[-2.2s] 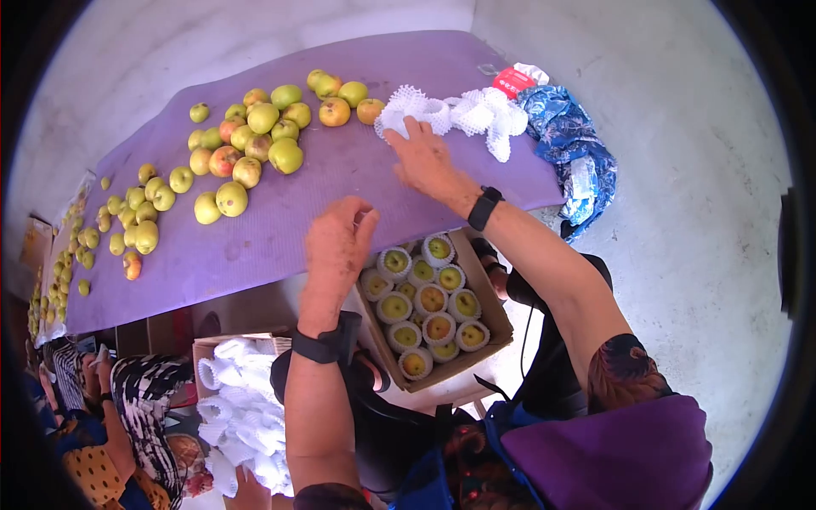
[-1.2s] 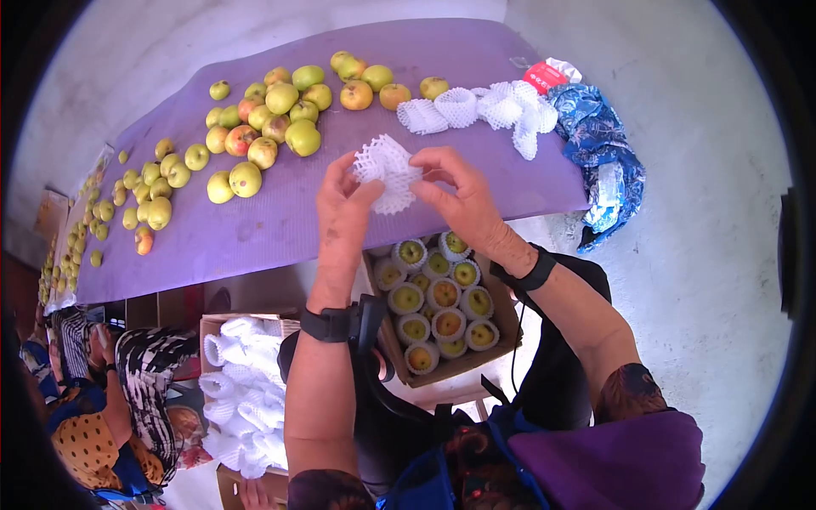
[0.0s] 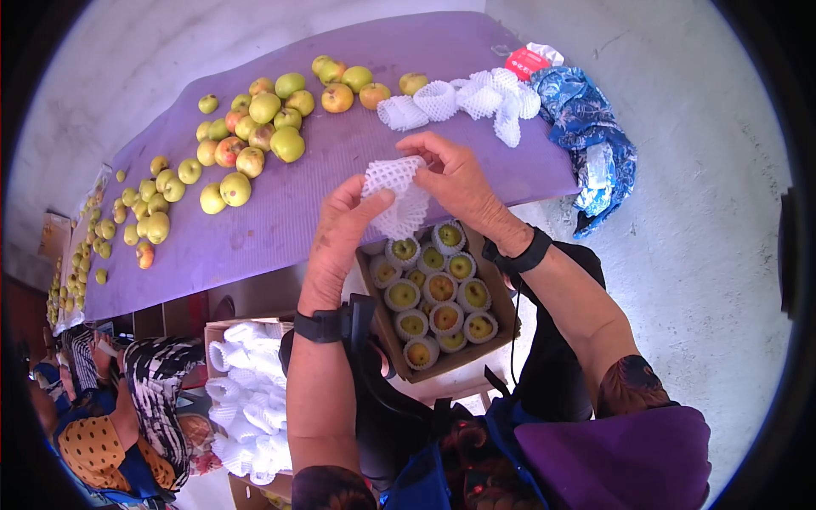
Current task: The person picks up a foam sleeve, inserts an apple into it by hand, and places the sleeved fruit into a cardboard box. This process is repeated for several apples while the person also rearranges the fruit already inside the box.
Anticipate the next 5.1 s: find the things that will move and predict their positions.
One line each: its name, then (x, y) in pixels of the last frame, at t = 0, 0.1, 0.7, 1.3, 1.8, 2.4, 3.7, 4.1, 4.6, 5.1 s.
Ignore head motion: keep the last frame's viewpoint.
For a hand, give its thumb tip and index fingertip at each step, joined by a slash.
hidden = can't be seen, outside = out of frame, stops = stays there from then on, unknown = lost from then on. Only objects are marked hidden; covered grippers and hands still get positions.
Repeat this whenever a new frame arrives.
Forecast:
white foam net sleeve: (396, 196) (393, 194) (395, 203) (365, 206) (378, 227) (393, 223) (379, 230) (357, 222) (330, 206) (332, 209)
left hand: (386, 192)/(391, 180) (385, 192)/(387, 181) (380, 189)/(391, 186) (314, 171)/(350, 187) (351, 186)/(371, 212) (373, 205)/(364, 193) (362, 216)/(353, 202) (337, 207)/(326, 198) (308, 196)/(291, 191) (309, 203)/(297, 191)
right hand: (413, 171)/(402, 152) (411, 173)/(402, 152) (402, 175)/(398, 160) (380, 198)/(378, 186) (382, 199)/(375, 181) (392, 197)/(388, 177) (384, 212)/(378, 198) (390, 182)/(386, 181) (407, 188)/(404, 189) (411, 179)/(413, 189)

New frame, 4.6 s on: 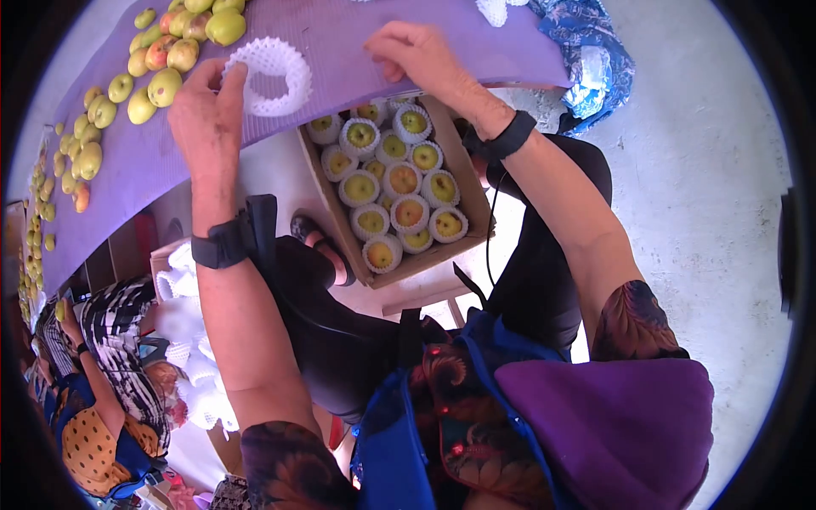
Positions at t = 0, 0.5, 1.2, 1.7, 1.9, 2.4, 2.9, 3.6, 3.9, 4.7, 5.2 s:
white foam net sleeve: (269, 76) (272, 78) (221, 94) (237, 83) (242, 84) (264, 89) (257, 91) (249, 93) (237, 92) (320, 87) (319, 78)
large green apple: (226, 27) (226, 27) (226, 27) (226, 27) (226, 27) (226, 27) (224, 27) (215, 42) (235, 26) (329, 55) (345, 62)
left hand: (241, 65)/(223, 67) (242, 72)/(228, 64) (188, 96)/(173, 93) (208, 85)/(193, 85) (210, 87)/(199, 84) (228, 87)/(223, 86) (225, 90)/(218, 88) (220, 89)/(213, 87) (203, 93)/(197, 90) (294, 61)/(283, 63) (301, 54)/(301, 56)
right hand: (368, 49)/(364, 54) (374, 41)/(375, 53) (366, 41)/(367, 53) (364, 47)/(363, 53) (362, 51)/(362, 57) (276, 13)/(279, 9) (220, 35)/(235, 8) (205, 52)/(216, 10) (222, 31)/(234, 16) (334, 81)/(327, 26) (340, 94)/(346, 38)

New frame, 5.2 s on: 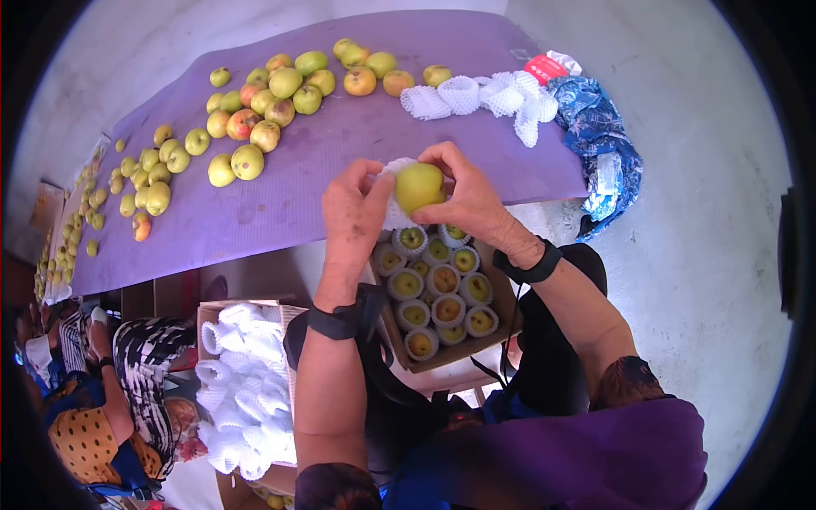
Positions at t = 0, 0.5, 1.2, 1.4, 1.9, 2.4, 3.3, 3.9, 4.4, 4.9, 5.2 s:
white foam net sleeve: (398, 198) (404, 198) (398, 171) (405, 173) (406, 173) (405, 177) (421, 186) (417, 197) (402, 182) (420, 182) (417, 184)
large green apple: (420, 189) (420, 198) (398, 170) (405, 171) (402, 173) (403, 177) (421, 186) (419, 197) (405, 189) (421, 193) (422, 196)
left hand: (385, 176)/(383, 175) (418, 202)/(393, 189) (384, 165)/(382, 152) (386, 159)/(396, 152) (401, 171)/(377, 157) (401, 170)/(384, 161) (389, 175)/(392, 179) (417, 186)/(406, 174) (404, 185)/(385, 165) (429, 206)/(408, 154) (375, 164)/(368, 149)
right hand: (417, 217)/(421, 168) (423, 222)/(418, 173) (435, 183)/(431, 159) (437, 181)/(430, 163) (450, 187)/(435, 166) (438, 187)/(435, 161) (432, 190)/(429, 154) (431, 199)/(422, 158) (414, 214)/(411, 156) (432, 171)/(410, 165) (433, 171)/(412, 161)

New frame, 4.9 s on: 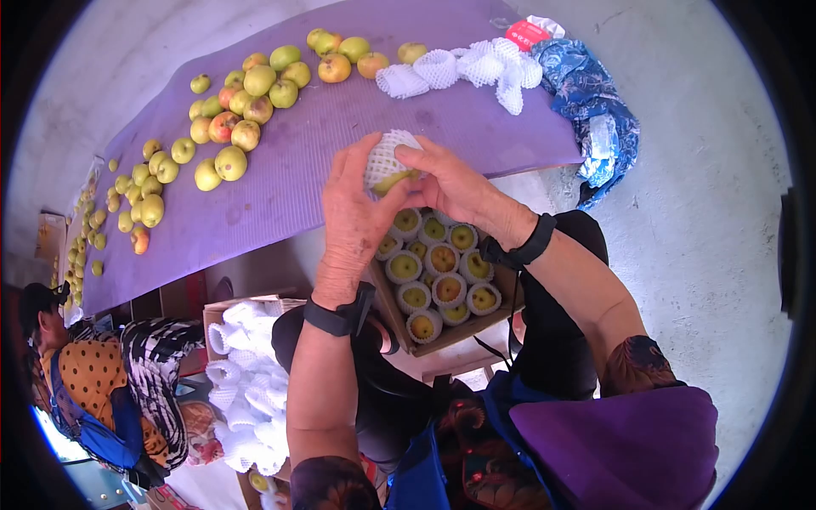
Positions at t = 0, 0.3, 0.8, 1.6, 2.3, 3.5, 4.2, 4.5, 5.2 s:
white foam net sleeve: (391, 161) (388, 164) (375, 180) (413, 170) (464, 267) (447, 227) stops
large green apple: (393, 172) (393, 175) (377, 190) (414, 172) (463, 268) (447, 227) stops
left hand: (403, 185)/(375, 133) (340, 148)/(338, 134) (336, 149)/(373, 157) (351, 160)/(366, 169) (415, 251)/(405, 257) (411, 247)/(415, 218) (413, 253)/(408, 220) stops
right hand: (399, 148)/(382, 145) (401, 148)/(383, 140) (391, 199)/(383, 149) (428, 167)/(411, 129) (459, 265)/(450, 255) (439, 228)/(439, 227) (438, 225)/(437, 225) (435, 227)/(436, 227) (438, 228)/(447, 237)

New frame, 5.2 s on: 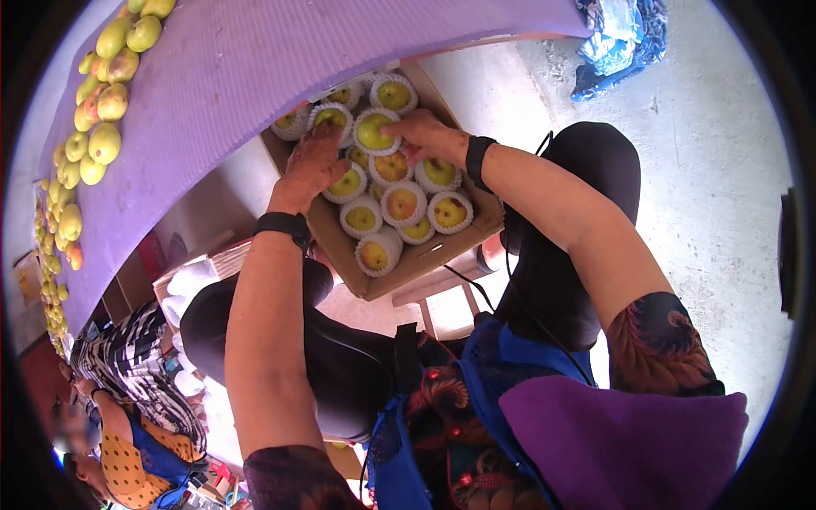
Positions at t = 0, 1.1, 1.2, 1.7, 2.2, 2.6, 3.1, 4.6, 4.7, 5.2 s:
white foam net sleeve: outside outside outside outside outside outside outside outside (153, 24) (168, 48)
left hand: (342, 165)/(337, 127) (339, 166)/(334, 125) (339, 165)/(334, 126) (350, 176)/(341, 148) (292, 147)/(303, 116) (294, 166)/(299, 136) (282, 147)/(296, 118) (167, 53)/(144, 42) (166, 58)/(134, 46) (129, 92)/(124, 75)
right hand: (378, 128)/(394, 136) (377, 125)/(387, 127) (378, 124)/(386, 129) (388, 130)/(404, 123) (382, 151)/(382, 136) (379, 147)/(383, 140) (352, 205)/(358, 202) outside (168, 10)/outside (196, 11)/outside

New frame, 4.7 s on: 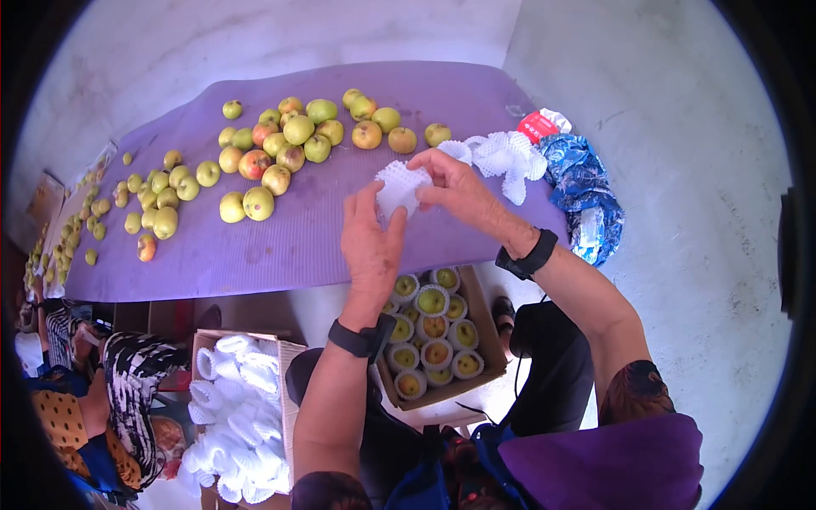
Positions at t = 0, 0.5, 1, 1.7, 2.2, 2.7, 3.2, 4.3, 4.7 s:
white foam net sleeve: (402, 189) (400, 207) (402, 235) (391, 229) (392, 222) (392, 224) (408, 239) (426, 228) (422, 219)
yellow-orange apple: (402, 140) (402, 140) (402, 140) (400, 139) (402, 140) (407, 162) (423, 222) (429, 226) (424, 219)
left hand: (399, 213)/(381, 188) (366, 210)/(364, 196) (386, 225)/(380, 215) (378, 218)/(368, 212) (376, 212)/(366, 203) (375, 215)/(362, 210) (398, 214)/(391, 218) (434, 225)/(413, 206) (427, 215)/(408, 196)
right hand: (419, 194)/(411, 172) (423, 201)/(415, 185) (408, 219)/(411, 220) (396, 146)/(403, 114) (399, 145)/(404, 130) (414, 172)/(408, 147) (433, 234)/(423, 205) (440, 248)/(435, 203) (452, 211)/(440, 199)

